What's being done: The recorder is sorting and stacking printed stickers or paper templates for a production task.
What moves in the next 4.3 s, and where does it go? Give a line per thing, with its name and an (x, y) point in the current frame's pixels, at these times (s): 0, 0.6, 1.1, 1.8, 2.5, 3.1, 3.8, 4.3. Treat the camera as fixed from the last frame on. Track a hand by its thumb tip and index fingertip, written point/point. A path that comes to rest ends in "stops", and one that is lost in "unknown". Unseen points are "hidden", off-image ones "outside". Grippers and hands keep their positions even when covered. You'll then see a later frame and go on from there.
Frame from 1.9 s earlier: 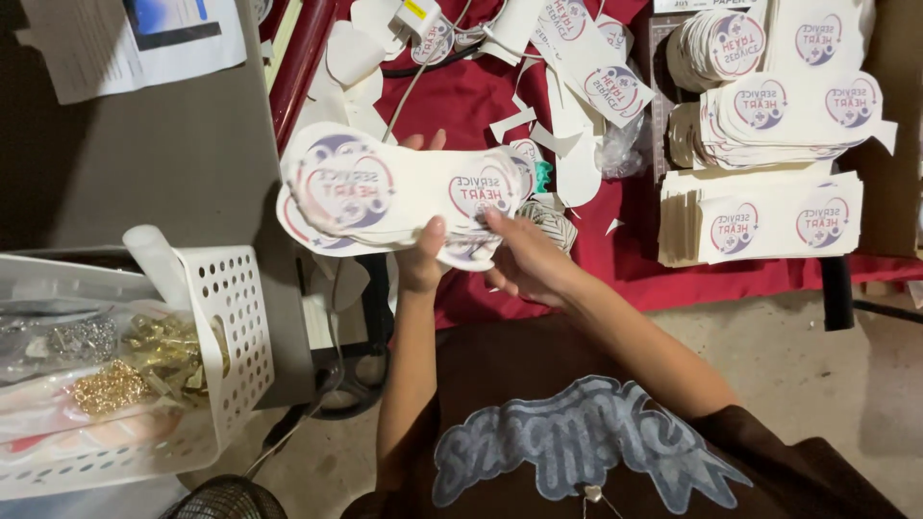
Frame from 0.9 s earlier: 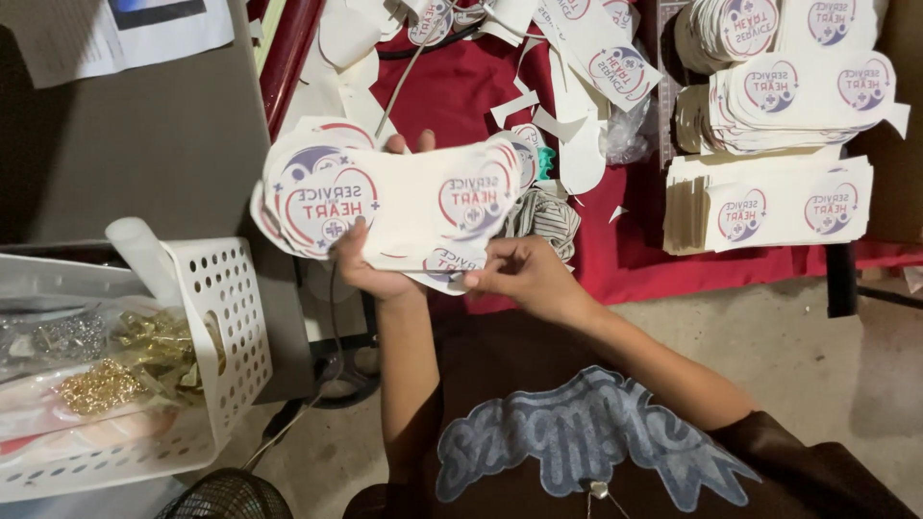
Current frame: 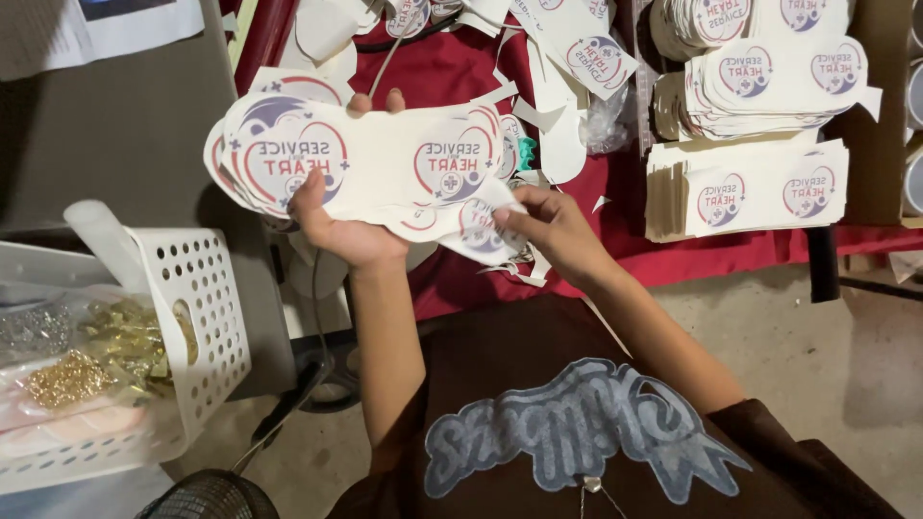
bundle of oblong printed stickers: (368, 161) (396, 163) (403, 172) (404, 187) (461, 206) (507, 276) (498, 281) (518, 280)
left hand: (313, 175)/(329, 98) (392, 196)/(400, 98) (373, 174)/(393, 106) (363, 195)/(425, 129) (471, 278)/(509, 222) (485, 310)/(554, 270) (449, 274)/(538, 240) (467, 306)/(572, 262)
right hand: (498, 222)/(494, 222) (499, 205)/(497, 181) (513, 206)/(507, 175) (496, 208)/(486, 185) (515, 156)/(564, 46) (440, 205)/(417, 101) (480, 228)/(440, 185) (535, 240)/(459, 193)

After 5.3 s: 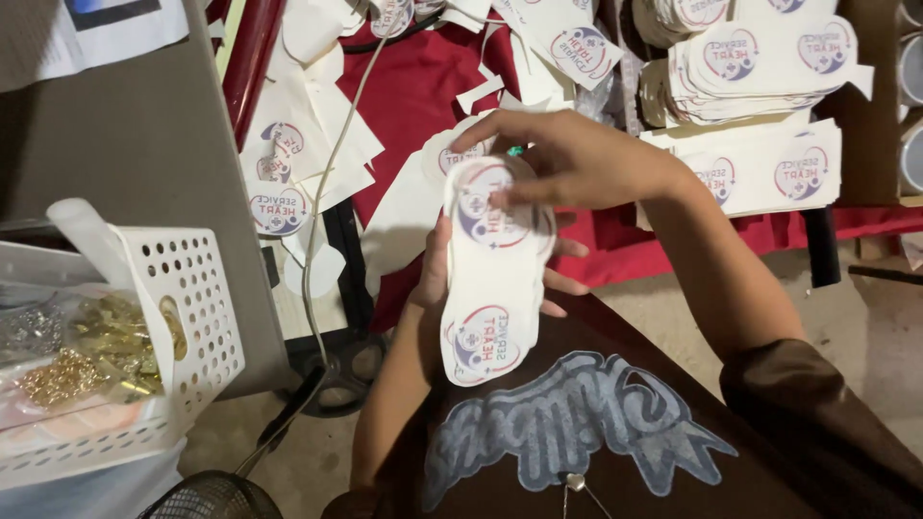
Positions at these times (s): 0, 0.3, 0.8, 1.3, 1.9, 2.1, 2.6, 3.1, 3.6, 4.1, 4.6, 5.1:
bundle of oblong printed stickers: (493, 271) (532, 234) (548, 216) (647, 146) (667, 119) (651, 115) (678, 148) (715, 219) (742, 158) (727, 161) (723, 164) (744, 162)
small bunch of round stickers: hidden hidden hidden hidden hidden hidden hidden hidden hidden hidden (711, 154) (681, 154)
left hand: (436, 214)/(551, 203) (507, 276)/(568, 246) (514, 233)/(526, 232) (674, 219)/(672, 124) (734, 115)/(717, 62) (688, 100)/(693, 55) (720, 151)/(748, 132) (711, 249)/(735, 245) (764, 128)/(740, 128) (667, 170)/(657, 140) (720, 169)/(712, 142) (682, 166)/(675, 124)
right hand: (492, 220)/(454, 151) (550, 159)/(531, 116) (605, 175)/(587, 109) (730, 180)/(768, 145) (739, 212)/(796, 97) (728, 199)/(775, 96) (746, 164)/(789, 88) (802, 193)/(808, 128) (784, 174)/(794, 162) (792, 180)/(799, 163) (790, 175)/(802, 163) (819, 188)/(826, 164)

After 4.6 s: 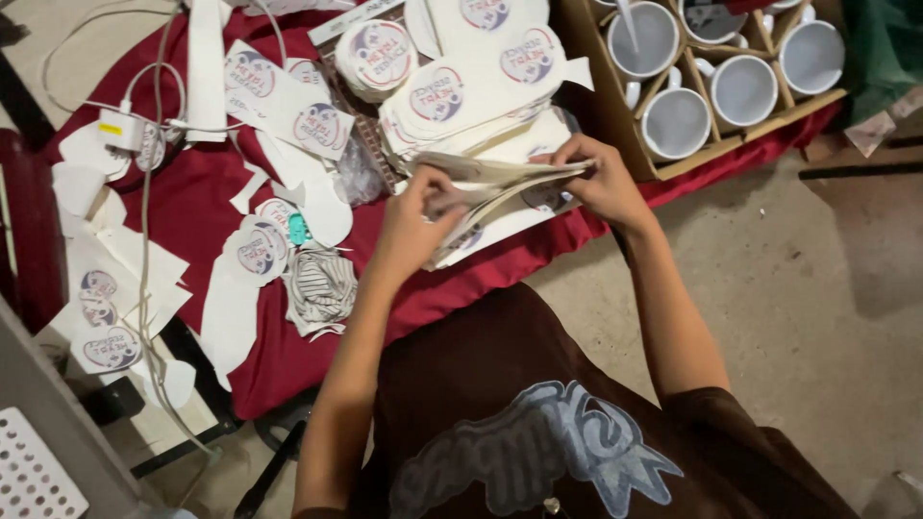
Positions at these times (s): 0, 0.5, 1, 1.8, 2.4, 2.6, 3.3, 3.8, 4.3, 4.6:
bundle of oblong printed stickers: (498, 187) (504, 186) (507, 108) (482, 100) stops
small bunch of round stickers: (450, 199) (381, 230) (359, 168) (369, 62) (391, 34) (381, 35) (340, 35) (327, 33) (289, 98) (298, 100)
left hand: (464, 209)/(446, 187) (379, 244)/(366, 203) (357, 178)/(342, 138) (371, 59)/(329, 21) (430, 59)/(390, 2) (437, 75)/outside (379, 58)/(312, 5) (369, 56)/outside (325, 105)/(260, 72) (333, 113)/(265, 75)
right hand: (560, 180)/(559, 169) (568, 195)/(560, 173) (574, 102)/(573, 59) (547, 84)/(539, 28) (541, 84)/(532, 29) (538, 80)/(531, 23) (414, 70)/outside (420, 44)/(419, 0) (401, 64)/outside (395, 25)/(401, 9)

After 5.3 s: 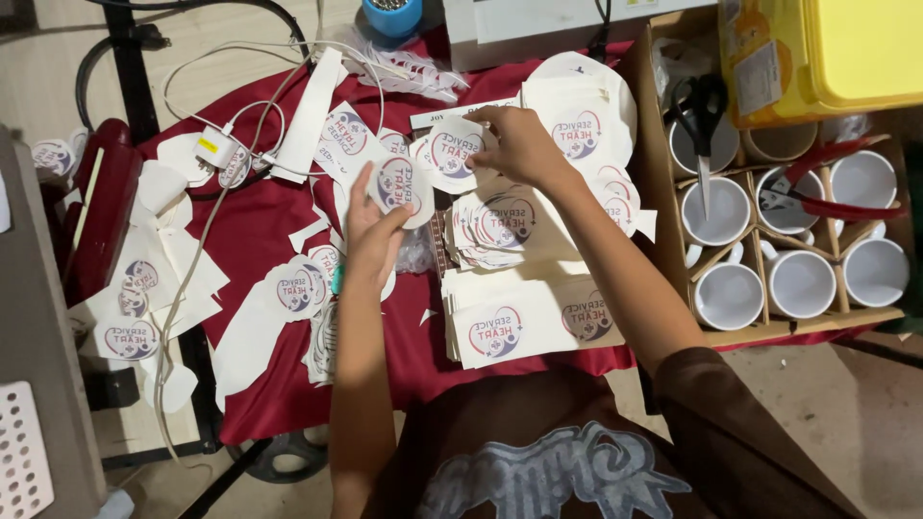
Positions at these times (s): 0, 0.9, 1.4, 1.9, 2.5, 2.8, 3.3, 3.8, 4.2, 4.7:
small bunch of round stickers: (399, 189) (419, 191) (429, 194) (455, 151) (438, 145) (481, 149) (480, 164) (478, 173) (467, 173) (445, 155)
thick stack of round stickers: (453, 159) (453, 159) (453, 159) (453, 159) (453, 159) (461, 164) (474, 172) (472, 179) (463, 179) (447, 161)
few roughly cut round stickers: (457, 148) (459, 151) (490, 146) (519, 182) (540, 165) (530, 147) (548, 115) (531, 113) (535, 111) (487, 152)
left hand: (410, 211)/(372, 162) (418, 206)/(400, 151) (429, 202)/(404, 153) (444, 139)/(422, 132) (408, 142)/(403, 143) (448, 148)/(442, 144) (490, 180)/(443, 136) (488, 187)/(451, 151) (478, 191)/(444, 147) (457, 159)/(436, 137)
right hand: (470, 166)/(469, 117) (459, 172)/(462, 141) (506, 156)/(504, 130) (526, 177)/(533, 143) (556, 160)/(563, 132) (534, 143)/(533, 125) (553, 126)/(571, 96) (537, 118)/(548, 89) (542, 117)/(550, 90) (487, 149)/(486, 129)

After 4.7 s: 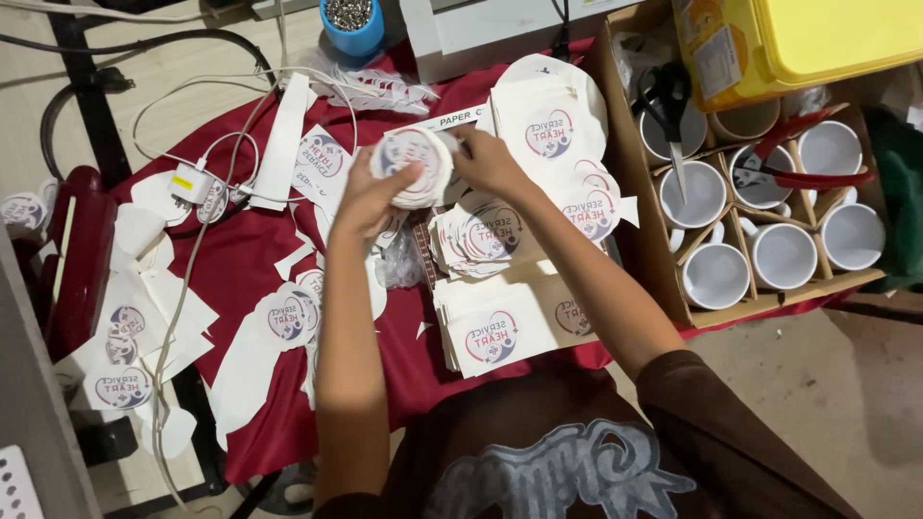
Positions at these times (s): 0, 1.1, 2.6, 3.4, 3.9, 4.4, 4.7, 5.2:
bundle of oblong printed stickers: (528, 223) (528, 223) (524, 222) (518, 219) (486, 232) stops
small bunch of round stickers: (410, 164) (427, 157) stops
few loose round stickers: (290, 317) (290, 317) (290, 317) (290, 317) (290, 317) (290, 317) (239, 328) (301, 285)
left hand: (421, 167)/(400, 147) (439, 230)/(376, 125) (519, 270)/(504, 179) (490, 275)/(476, 196) (349, 316)/(313, 280) (224, 459)/(208, 446) (217, 426)/(209, 408) (238, 332)/(227, 305)
right hand: (452, 153)/(448, 134) (565, 234)/(565, 185) (527, 252)/(514, 178) (571, 257)/(539, 177) (556, 252)/(522, 161) (292, 302)/(297, 275) (256, 332)/(252, 294) (328, 285)/(315, 243)

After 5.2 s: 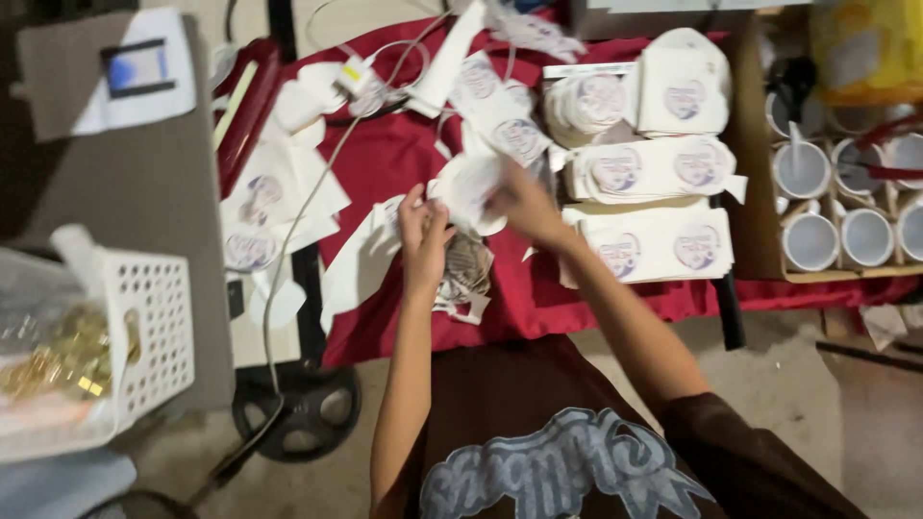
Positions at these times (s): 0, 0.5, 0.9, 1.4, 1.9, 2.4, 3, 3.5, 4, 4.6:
few loose round stickers: (472, 193) (606, 110) (589, 99) stops
rectangular two-logo sticker strip: (498, 108) (498, 108) (470, 140) (437, 169) (456, 121) (450, 165) (468, 148) (457, 147) stops
white-backed oblong sticker cutouts: (494, 186) (494, 186) (483, 213) (420, 233) (405, 174) (406, 183) (395, 179) (660, 153) (636, 152) (599, 163)
left hand: (439, 209)/(420, 187) (344, 272)/(339, 259) (433, 237)/(423, 227) (417, 256)/(406, 249) (334, 257)/(322, 261) (370, 204)/(372, 201) (386, 198)/(378, 190) (551, 225)/(536, 198) (473, 264)/(461, 239) (259, 335)/(255, 323)
right hand: (497, 199)/(497, 156) (613, 100)/(631, 57) (477, 169)/(505, 123) (429, 168)/(438, 155) (445, 116)/(446, 120) (442, 150)/(436, 151) (472, 165)/(491, 110) (702, 178)/(692, 140) (635, 192)/(640, 140) (590, 197)/(579, 118)

